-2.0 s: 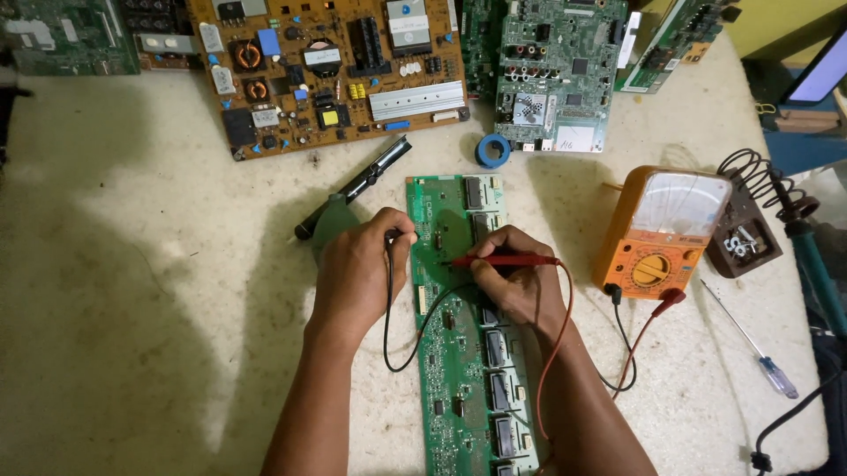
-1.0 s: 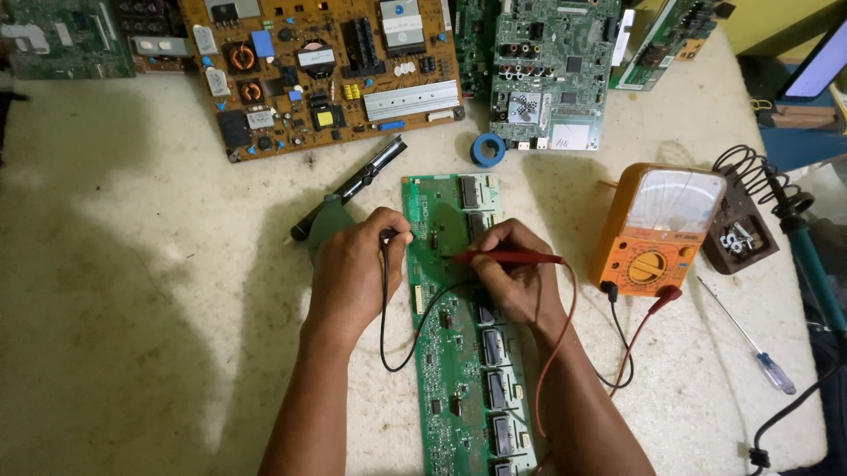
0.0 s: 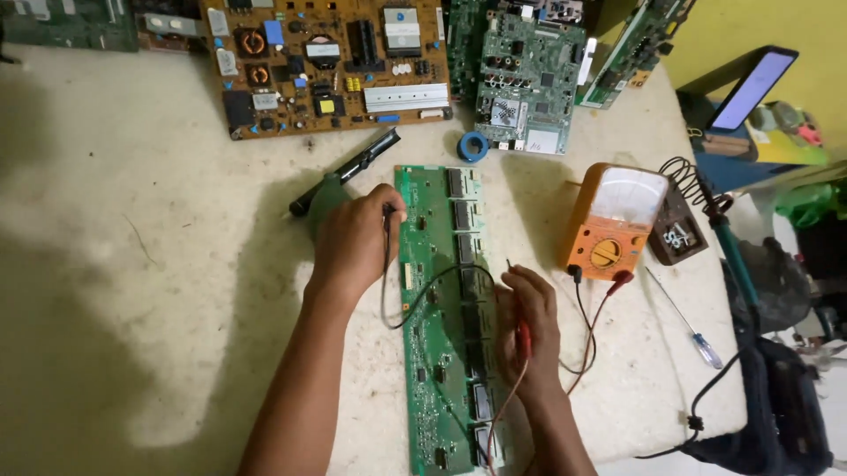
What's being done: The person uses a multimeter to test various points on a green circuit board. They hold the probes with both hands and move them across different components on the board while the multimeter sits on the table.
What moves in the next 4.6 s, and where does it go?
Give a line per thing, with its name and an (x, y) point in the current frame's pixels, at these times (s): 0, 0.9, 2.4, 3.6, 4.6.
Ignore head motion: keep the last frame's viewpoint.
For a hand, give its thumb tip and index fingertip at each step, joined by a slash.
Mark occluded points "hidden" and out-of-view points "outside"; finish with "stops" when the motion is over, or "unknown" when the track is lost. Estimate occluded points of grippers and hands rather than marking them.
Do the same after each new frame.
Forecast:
red multimeter probe: (520, 321) (551, 337) (457, 295) (455, 292) (450, 290)
right hand: (508, 302)/(504, 280) (522, 343)/(521, 337) (448, 286)/(448, 281) (446, 287)/(447, 279) (441, 286)/(442, 276)

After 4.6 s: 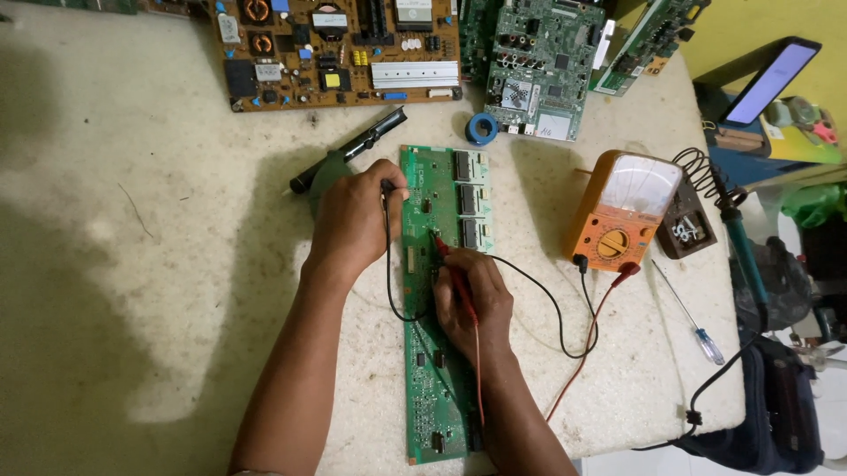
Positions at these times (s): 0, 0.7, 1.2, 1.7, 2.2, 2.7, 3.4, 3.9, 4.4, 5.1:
red multimeter probe: (454, 275) (453, 274) (452, 275) (451, 275) (450, 275) (451, 275) (450, 275) (533, 365) (589, 294) (546, 241)
right hand: (444, 271)/(446, 261) (442, 271)/(445, 262) (441, 270)/(443, 262) (439, 270)/(441, 261) (439, 271)/(440, 263) (438, 273)/(440, 263) (437, 276)/(440, 263) (520, 352)/(524, 348) (574, 281)/(573, 272) (531, 232)/(527, 230)

